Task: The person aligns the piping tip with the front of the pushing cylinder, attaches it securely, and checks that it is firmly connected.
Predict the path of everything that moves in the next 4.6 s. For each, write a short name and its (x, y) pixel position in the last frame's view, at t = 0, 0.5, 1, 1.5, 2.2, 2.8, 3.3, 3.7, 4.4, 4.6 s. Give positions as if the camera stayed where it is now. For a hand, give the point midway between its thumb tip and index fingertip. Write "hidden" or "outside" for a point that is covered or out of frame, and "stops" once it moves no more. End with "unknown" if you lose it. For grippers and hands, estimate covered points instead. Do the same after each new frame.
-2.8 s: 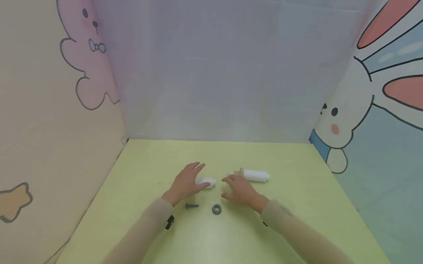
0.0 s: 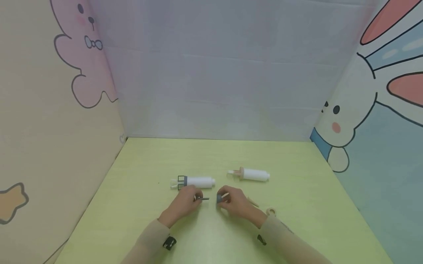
grey piping tip: (202, 199) (210, 198) (212, 197) (214, 197) (217, 195) (218, 195) (220, 194) stops
left hand: (201, 200) (209, 199) (212, 198) (212, 199) (213, 197) stops

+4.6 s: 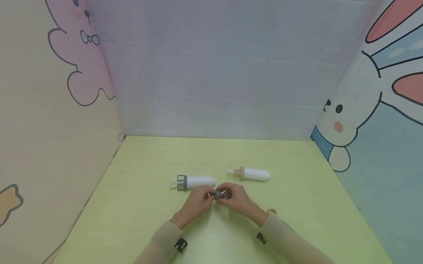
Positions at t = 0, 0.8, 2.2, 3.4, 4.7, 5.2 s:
white piping cylinder with grey handle: (196, 181) (197, 181) (199, 182) (201, 188) (204, 189) (204, 188)
grey piping tip: (223, 195) (226, 194) (228, 192) (229, 190) stops
grey coupler ring: (218, 195) (220, 193) (222, 191) (223, 189) stops
left hand: (215, 195) (199, 180) (200, 182) (202, 189) (206, 188) (206, 188)
right hand: (215, 197) (217, 196) (220, 193) (220, 191) stops

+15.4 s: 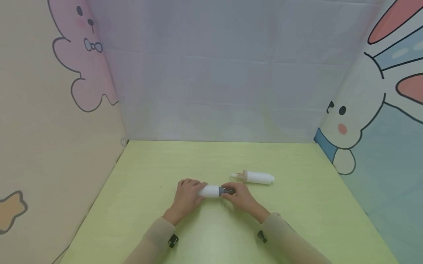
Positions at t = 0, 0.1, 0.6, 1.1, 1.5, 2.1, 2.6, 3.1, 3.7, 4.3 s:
beige coupler ring: hidden hidden hidden hidden hidden hidden (276, 217) (276, 216) (275, 215) (270, 207)
left hand: (205, 191) (204, 192) (203, 191) (203, 192) (204, 192) (209, 188) (230, 192) (250, 202) (252, 207) (248, 201)
right hand: (220, 191) (220, 191) (219, 191) (218, 192) (219, 191) (233, 183) (255, 187) (266, 206) (269, 215) (266, 203)

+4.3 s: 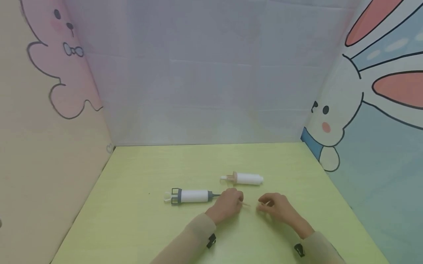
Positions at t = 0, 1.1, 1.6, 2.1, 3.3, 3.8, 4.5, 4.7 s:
beige piping tip: (245, 204) (236, 192) (235, 192) (236, 192) (238, 192) (240, 192) (243, 194) (243, 194)
beige coupler ring: (260, 208) (245, 193) (240, 193) (238, 192) (235, 192) (236, 192) stops
left hand: (239, 203) (234, 193) (234, 193) (232, 191) (231, 193) (233, 192) (236, 194) (236, 194)
right hand: (256, 204) (244, 193) (237, 193) stops

